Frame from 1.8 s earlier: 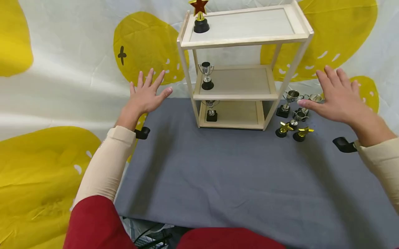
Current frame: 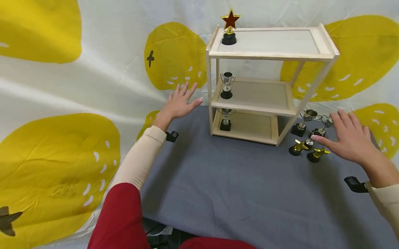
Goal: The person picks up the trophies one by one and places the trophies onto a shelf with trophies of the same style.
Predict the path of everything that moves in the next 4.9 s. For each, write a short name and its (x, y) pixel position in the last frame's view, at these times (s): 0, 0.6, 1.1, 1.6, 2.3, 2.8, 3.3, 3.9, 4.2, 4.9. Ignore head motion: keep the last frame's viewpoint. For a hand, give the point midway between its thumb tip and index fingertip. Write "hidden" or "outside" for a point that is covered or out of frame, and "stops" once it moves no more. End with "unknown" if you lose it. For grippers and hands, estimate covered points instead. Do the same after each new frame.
left hand: (203, 90) (209, 89) (210, 91) (216, 96) stops
right hand: (328, 123) (323, 128) (323, 131) (326, 134) (330, 138) (330, 141) (328, 145) (327, 150) (328, 151) (334, 151)

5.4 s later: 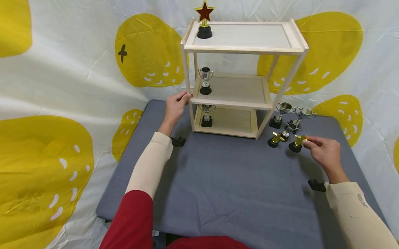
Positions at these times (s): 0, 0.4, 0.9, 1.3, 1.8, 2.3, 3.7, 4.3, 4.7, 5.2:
gold and red star trophy: (297, 143) (298, 142) (296, 142) (293, 139) (290, 136) (288, 133) (278, 122) (273, 115) (270, 111) (266, 102)
right hand: (309, 139) (310, 138) (309, 137) (306, 135) (302, 131) (301, 128) (292, 116) (286, 107) (284, 102) (279, 94)

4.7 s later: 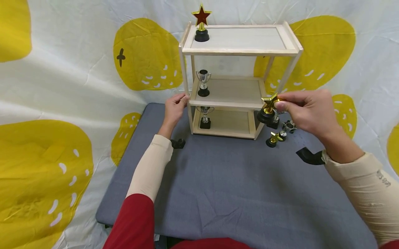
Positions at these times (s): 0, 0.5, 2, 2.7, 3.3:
gold and red star trophy: (267, 110) (263, 102) (251, 74) (247, 63) (245, 52)
right hand: (281, 102) (276, 94) (264, 62) (259, 50) (256, 39)

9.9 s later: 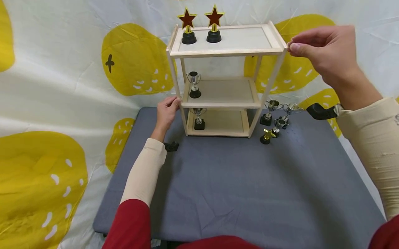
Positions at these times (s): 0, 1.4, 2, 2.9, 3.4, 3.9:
gold and red star trophy: (267, 136) (267, 136) (267, 136) (268, 137) (272, 134) (278, 128)
right hand: (296, 45) (282, 125) (278, 133) (278, 134) (282, 131) (289, 123)

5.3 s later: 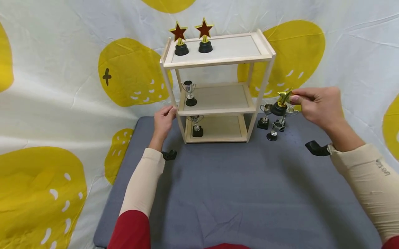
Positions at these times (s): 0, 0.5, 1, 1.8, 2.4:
gold and red star trophy: (281, 103) (281, 89) (279, 75) (263, 56) (248, 46)
right hand: (296, 95) (297, 80) (296, 63) (279, 40) (260, 31)

